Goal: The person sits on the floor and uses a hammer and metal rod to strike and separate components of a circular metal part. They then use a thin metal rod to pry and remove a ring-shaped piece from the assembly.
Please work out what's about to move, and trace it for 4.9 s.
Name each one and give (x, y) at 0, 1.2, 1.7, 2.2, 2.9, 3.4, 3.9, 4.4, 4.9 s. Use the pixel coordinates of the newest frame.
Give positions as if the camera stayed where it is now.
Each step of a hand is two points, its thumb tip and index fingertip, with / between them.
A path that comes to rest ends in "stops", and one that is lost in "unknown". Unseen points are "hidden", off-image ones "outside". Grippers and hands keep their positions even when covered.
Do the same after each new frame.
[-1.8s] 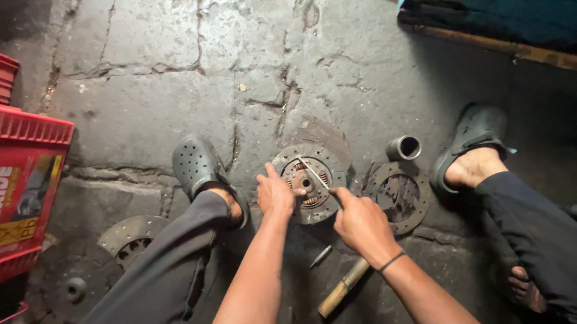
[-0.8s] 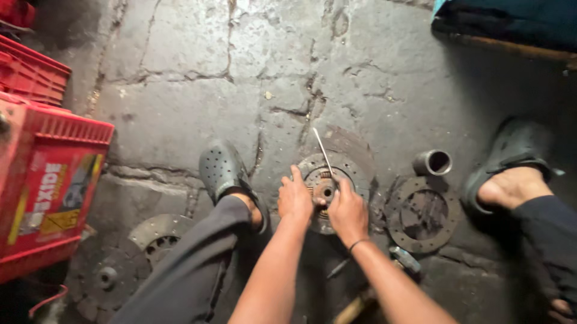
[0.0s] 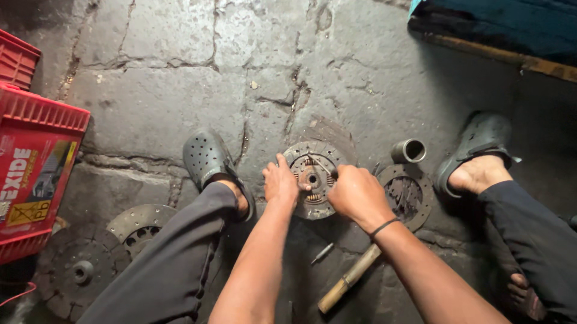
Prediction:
long flat screwdriver: (326, 170) (324, 174) (331, 189) (326, 177) (320, 186) (326, 179) (313, 119) (351, 206) outside
clutch disc with springs and friction ring: (313, 179) (310, 176) (312, 174) (312, 175) (312, 175) (314, 173) (316, 191) (320, 179) (307, 177)
left hand: (305, 187)/(277, 154) (305, 186)/(273, 154) (310, 184)/(276, 159) (310, 179)/(276, 151) (309, 185)/(279, 156) (311, 187)/(279, 157) (310, 195)/(281, 161) (315, 171)/(291, 146) (290, 155)/(280, 147)
right hand: (341, 187)/(339, 179) (341, 196)/(340, 185) (340, 213)/(347, 202) (341, 200)/(343, 192) (332, 208)/(331, 194) (344, 211)/(343, 196) (323, 146)/(326, 137) (370, 230)/(366, 209) outside

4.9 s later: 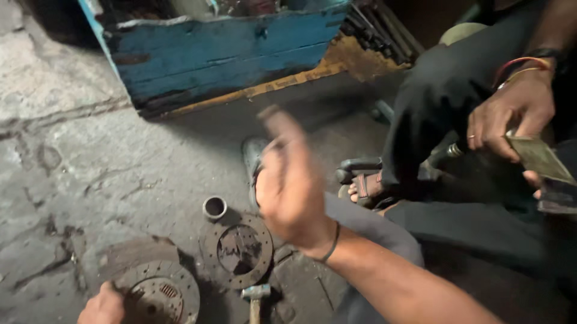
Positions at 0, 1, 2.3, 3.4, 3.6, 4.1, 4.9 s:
long flat screwdriver: (281, 157) (318, 84) (172, 290) (160, 313) (159, 313) (156, 312) (153, 306)
clutch disc with springs and friction ring: (153, 306) (140, 306) (150, 299) stops
left hand: (116, 303)/(100, 304) (104, 316)/outside outside (160, 310)/(97, 304) (160, 311)/(93, 307) (157, 306)/(96, 304) (159, 309)/(97, 303)
right hand: (267, 162)/(263, 122) (318, 134)/(318, 98) (201, 303)/(197, 286) outside/(180, 319) outside/(177, 316) outside/(177, 321) outside/(175, 310)

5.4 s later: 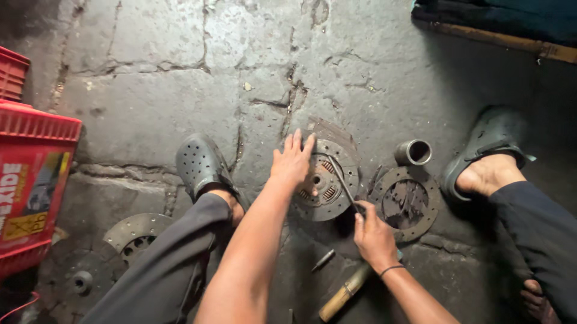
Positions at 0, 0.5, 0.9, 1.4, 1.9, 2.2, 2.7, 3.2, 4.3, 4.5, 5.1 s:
long flat screwdriver: (346, 190) (347, 191) (355, 177) (349, 160) (344, 179) (340, 206) (346, 189) (345, 177) (339, 184) (337, 179) (359, 177)
clutch disc with springs and friction ring: (316, 180) (327, 178) (325, 174) (328, 174) (327, 173) (325, 172) (327, 174) (328, 174) (328, 173) (328, 169) (337, 166)
left hand: (315, 186)/(303, 129) (338, 188)/(283, 157) (334, 191)/(288, 149) (333, 188)/(286, 147) (334, 187)/(287, 144) (331, 185)/(284, 145) (332, 186)/(287, 147) (327, 187)/(297, 140) (330, 181)/(298, 134) (327, 173)/(297, 133) (344, 178)/(288, 155)
right hand: (357, 215)/(360, 201) (350, 217)/(356, 202) (364, 205)/(369, 191) (365, 181)/(365, 167) (350, 204)/(359, 190) (354, 233)/(354, 215) (360, 214)/(357, 199) (358, 190)/(359, 184) (347, 207)/(353, 198) (346, 208)/(352, 199) (370, 208)/(374, 198)

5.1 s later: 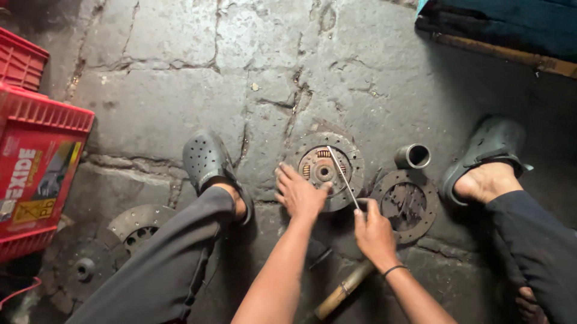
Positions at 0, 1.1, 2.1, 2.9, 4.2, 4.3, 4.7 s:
long flat screwdriver: (345, 182) (324, 170) (336, 171) (333, 180) (337, 162) (333, 169) (328, 176)
right hand: (355, 212)/(360, 202) (336, 194)/(334, 177) (352, 198)/(350, 186) (346, 207)/(345, 191) (358, 182)/(354, 175) (352, 199)/(349, 188) (342, 207)/(338, 190)

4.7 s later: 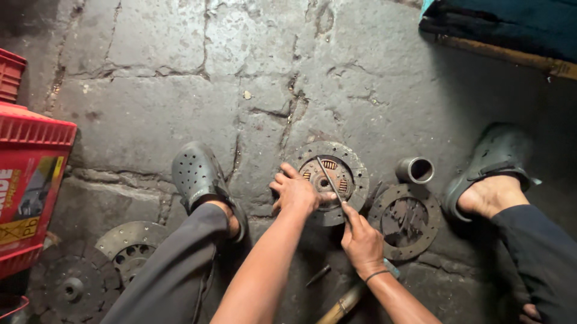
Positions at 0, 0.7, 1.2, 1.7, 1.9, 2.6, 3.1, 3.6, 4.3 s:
long flat screwdriver: (334, 187) (328, 166) (333, 190) (347, 206) (343, 196) (339, 190) (336, 188) (332, 171) (364, 201)
clutch disc with springs and friction ring: (325, 183) (325, 182) (325, 176) (325, 179) (322, 180) (322, 180) (324, 177) (322, 181) (337, 186)
left hand: (335, 197)/(279, 164) (329, 194)/(279, 158) (333, 192)/(283, 154) (315, 183)/(286, 143) (331, 192)/(279, 154) (330, 196)/(281, 152) (330, 195)/(281, 152) (328, 198)/(281, 153) (332, 197)/(294, 144)
right hand: (348, 221)/(344, 203) (342, 194)/(336, 178) (340, 213)/(340, 197) (360, 243)/(361, 219) (358, 228)/(358, 209) (355, 224)/(351, 204) (348, 222)/(346, 201) (345, 202)/(341, 186) (360, 219)/(365, 208)

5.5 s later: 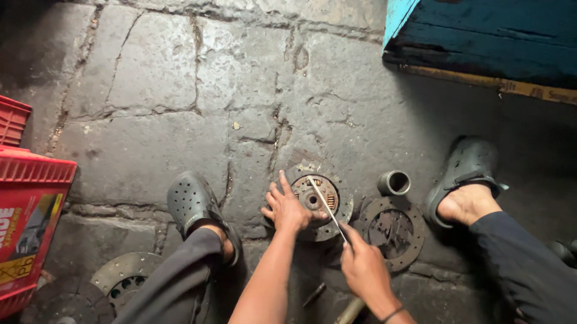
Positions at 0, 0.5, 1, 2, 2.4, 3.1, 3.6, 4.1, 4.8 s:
long flat screwdriver: (331, 213) (326, 206) (323, 220) (327, 210) (320, 212) (323, 215) (337, 233) (323, 217) (312, 213)
clutch disc with springs and friction ring: (313, 200) (314, 205) (314, 206) (316, 203) (310, 205) (314, 204) (314, 214) (313, 210) (310, 208)
left hand: (327, 217)/(278, 172) (325, 224)/(279, 174) (321, 221)/(279, 175) (311, 208)/(284, 171) (315, 216)/(281, 169) (316, 223)/(281, 168) (309, 228)/(278, 177) (313, 224)/(276, 176) (310, 228)/(273, 176)
right hand: (347, 249)/(343, 225) (344, 236)/(338, 216) (334, 245)/(331, 227) (336, 246)/(333, 225) (333, 245)/(328, 222) (325, 235)/(324, 215) (344, 248)/(340, 251) (343, 253)/(336, 227) (328, 249)/(327, 231)

